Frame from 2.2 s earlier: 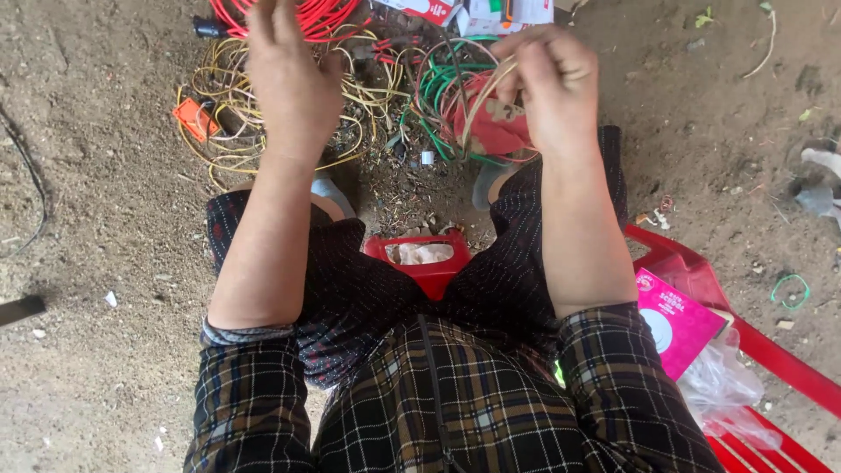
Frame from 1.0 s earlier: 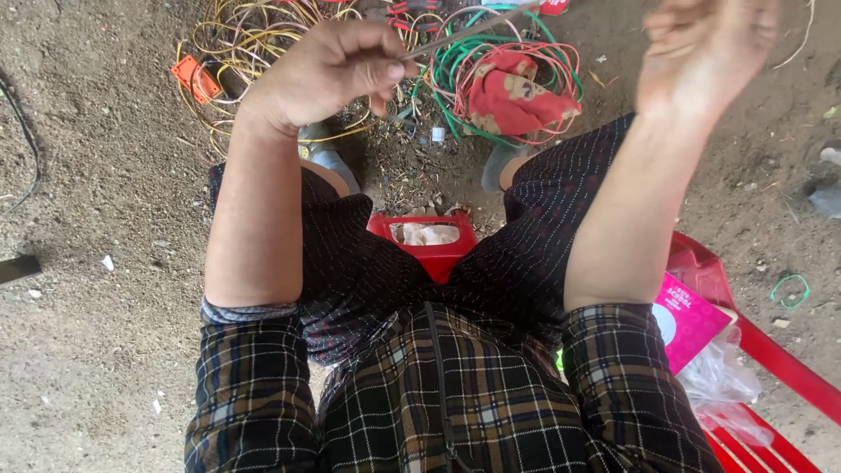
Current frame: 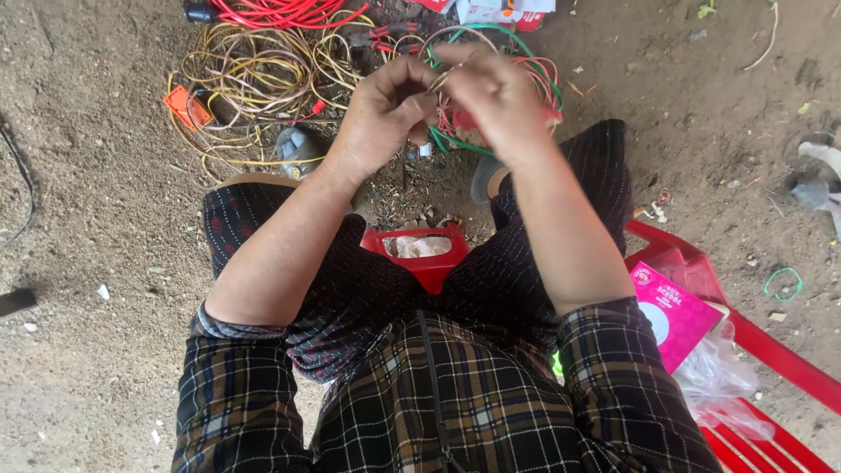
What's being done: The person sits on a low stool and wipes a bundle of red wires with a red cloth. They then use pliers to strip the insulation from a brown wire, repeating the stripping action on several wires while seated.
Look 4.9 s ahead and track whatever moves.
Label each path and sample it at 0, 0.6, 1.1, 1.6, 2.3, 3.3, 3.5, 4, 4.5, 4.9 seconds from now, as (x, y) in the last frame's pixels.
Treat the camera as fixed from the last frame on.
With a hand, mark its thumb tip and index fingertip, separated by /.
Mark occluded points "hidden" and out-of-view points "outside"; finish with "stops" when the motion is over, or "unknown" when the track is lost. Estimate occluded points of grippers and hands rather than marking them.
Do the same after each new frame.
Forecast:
brown wire: (438, 81) (407, 72) outside outside outside outside outside outside (298, 185) (312, 128)
red-handled pliers: (384, 37) (384, 37) (384, 37) (384, 37) (384, 37) (384, 37) (378, 32) outside (485, 81) (464, 107)
left hand: (430, 100)/(436, 92) (412, 71)/(414, 73) outside outside outside outside outside outside (306, 195)/(302, 192) (335, 141)/(325, 141)
right hand: (448, 73)/(436, 61) outside (500, 88)/(504, 93) outside unknown

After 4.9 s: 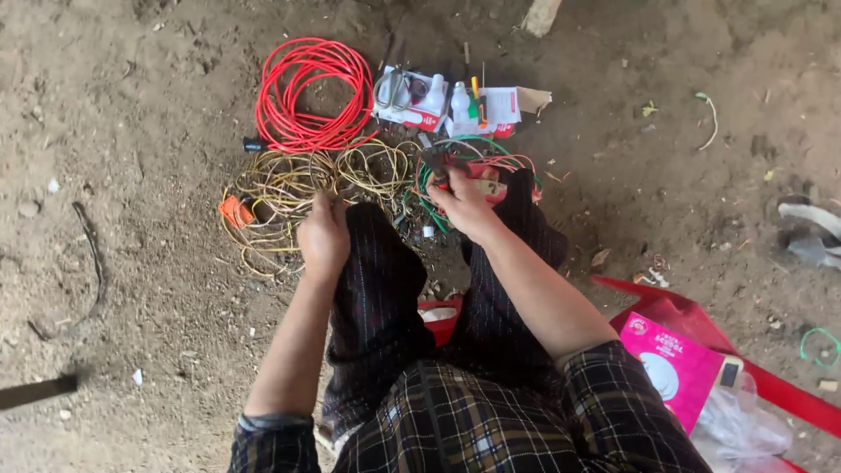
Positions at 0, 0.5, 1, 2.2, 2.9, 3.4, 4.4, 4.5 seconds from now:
brown wire: (328, 198) (311, 150) (330, 122) (377, 126) (373, 124) (375, 123) (368, 120) (367, 121)
red-handled pliers: (443, 175) (464, 172) (445, 113) (413, 139) (410, 146) stops
left hand: (345, 207)/(338, 208) (319, 157)/(314, 157) (330, 126)/(329, 123) (380, 129)/(377, 127) (379, 128)/(372, 135) (376, 129)/(375, 133) (369, 125)/(370, 132) (369, 125)/(370, 132)
right hand: (431, 195)/(431, 191) (445, 181)/(461, 167) (427, 142)/(433, 134) (425, 162)/(423, 142) (423, 166)/(417, 139) (419, 161)/(404, 122) (421, 168)/(402, 125) (421, 169)/(401, 125)

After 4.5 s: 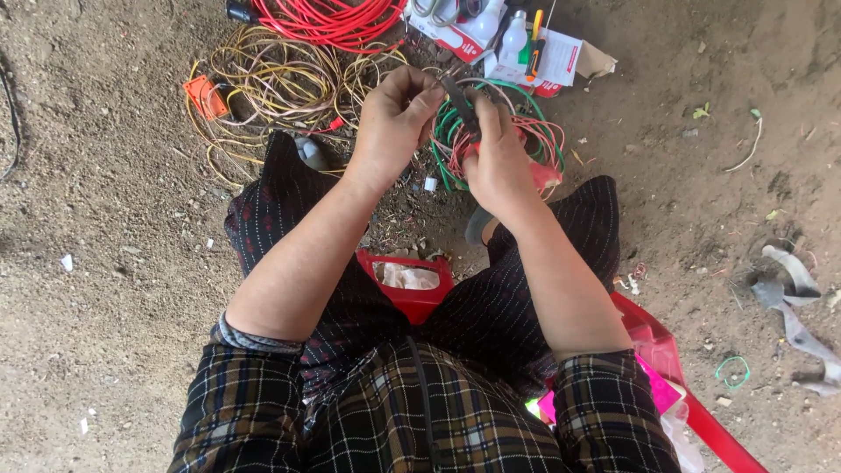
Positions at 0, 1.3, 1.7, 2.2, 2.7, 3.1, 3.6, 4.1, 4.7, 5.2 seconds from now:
brown wire: (438, 83) (435, 87) (428, 91) (438, 93) (423, 85) (427, 83) (441, 89) (432, 101) stops
red-handled pliers: (468, 116) (465, 116) (458, 111) (473, 98) (532, 79) (470, 113) (466, 113) (460, 117) stops
left hand: (437, 89)/(436, 100) (434, 96)/(432, 107) (430, 95)/(428, 104) (433, 97)/(438, 99) (418, 91)/(423, 98) (423, 87)/(427, 95) (440, 99)/(440, 104) (439, 105)/(440, 109) (435, 113)/(433, 111) (436, 111)/(432, 111)
right hand: (475, 153)/(472, 92) (472, 156)/(464, 96) (478, 151)/(465, 94) (499, 137)/(481, 86) (535, 124)/(537, 62) (478, 151)/(478, 94) (485, 149)/(479, 91) (485, 152)/(474, 98) stops

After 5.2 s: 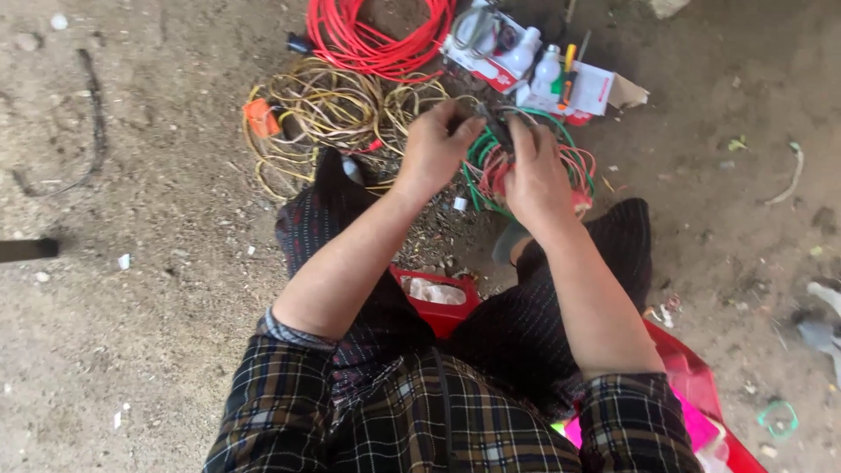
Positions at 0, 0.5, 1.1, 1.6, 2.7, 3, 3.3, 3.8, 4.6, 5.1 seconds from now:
brown wire: (474, 116) (479, 118) (465, 91) (464, 94) (457, 84) (463, 88) (465, 90) (465, 92) (476, 113) (474, 107)
red-handled pliers: (499, 133) (507, 133) (517, 230) (427, 259) (471, 185) (515, 130) (514, 125) (514, 127) (504, 130) (503, 124)
left hand: (479, 124)/(474, 124) (477, 123)/(475, 129) (461, 99)/(464, 103) (464, 102)/(463, 100) (464, 98)/(457, 100) (464, 101)/(460, 102) (466, 103)/(460, 103) (465, 104)/(463, 103) (479, 116)/(481, 106) (473, 111)/(478, 107)
right hand: (519, 168)/(512, 116) (521, 162)/(518, 113) (519, 197)/(543, 179) (427, 223)/(426, 219) (482, 178)/(485, 142) (523, 164)/(535, 103) (522, 159)/(537, 101) (516, 157)/(533, 102) (516, 164)/(525, 103) (523, 154)/(523, 96)

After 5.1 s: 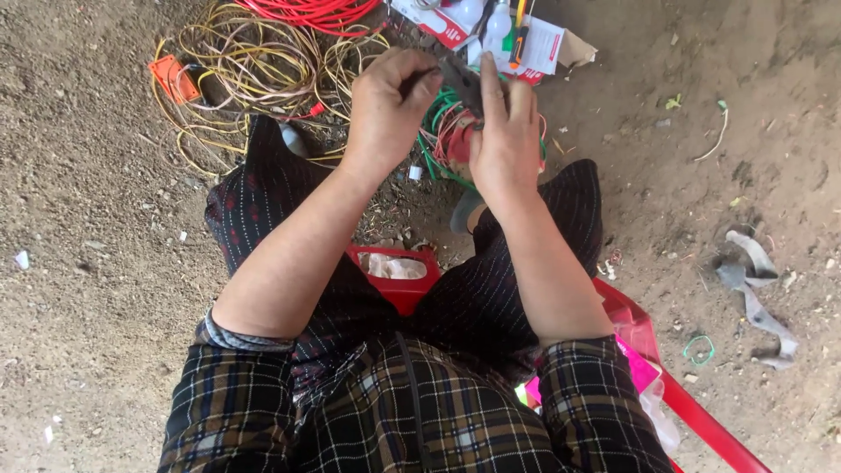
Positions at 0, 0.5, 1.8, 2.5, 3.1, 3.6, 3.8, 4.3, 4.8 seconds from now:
red-handled pliers: (467, 89) (471, 88) (469, 93) (468, 90) (473, 89) (479, 81) (546, 61) (478, 91) (480, 94)
left hand: (435, 75)/(440, 70) (440, 72)/(439, 75) (432, 73)/(436, 64) (440, 79)/(442, 81) (445, 76)/(426, 93) (433, 82)/(436, 84) (420, 77)/(422, 79) (438, 77)/(427, 88) (452, 85)/(433, 99)
right hand: (487, 122)/(489, 57) (491, 125)/(492, 55) (479, 131)/(495, 64) (492, 117)/(495, 57) (494, 120)/(497, 54) (505, 110)/(511, 45) (542, 93)/(571, 30) (481, 125)/(495, 61) (485, 131)/(502, 62)

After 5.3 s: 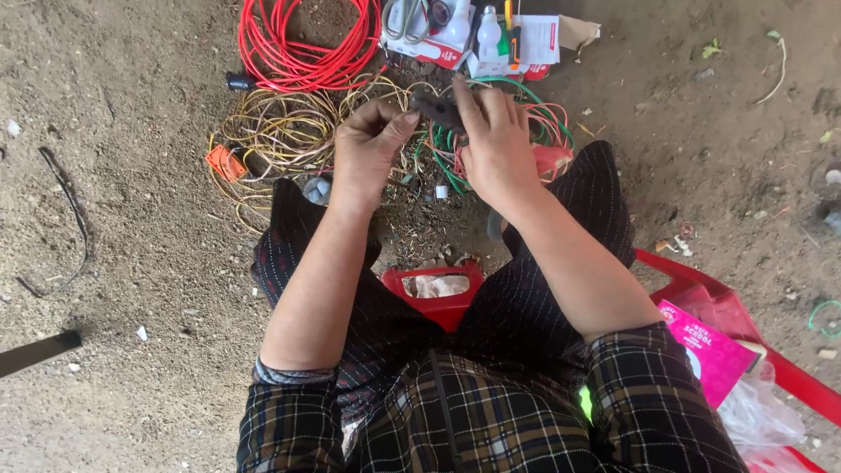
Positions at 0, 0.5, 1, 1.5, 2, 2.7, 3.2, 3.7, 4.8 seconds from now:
brown wire: (413, 112) (406, 115) (403, 112) (401, 111) (384, 97) (402, 109) (402, 133) stops
red-handled pliers: (444, 113) (439, 115) (438, 115) (435, 114) (448, 111) (434, 113) (456, 87) (442, 106) (440, 109)
left hand: (415, 116)/(405, 127) (405, 119)/(387, 136) (403, 117)/(378, 137) (401, 117)/(379, 136) (384, 110)/(382, 112) (401, 115)/(401, 111) (523, 207)/(519, 208) (522, 202)/(524, 192) (553, 229)/(534, 200)
right hand: (468, 140)/(458, 78) (476, 127)/(450, 80) (469, 127)/(448, 79) (470, 123)/(445, 80) (457, 143)/(453, 84) (466, 135)/(445, 77) (482, 117)/(470, 58) (469, 129)/(450, 75) (471, 137)/(450, 81)

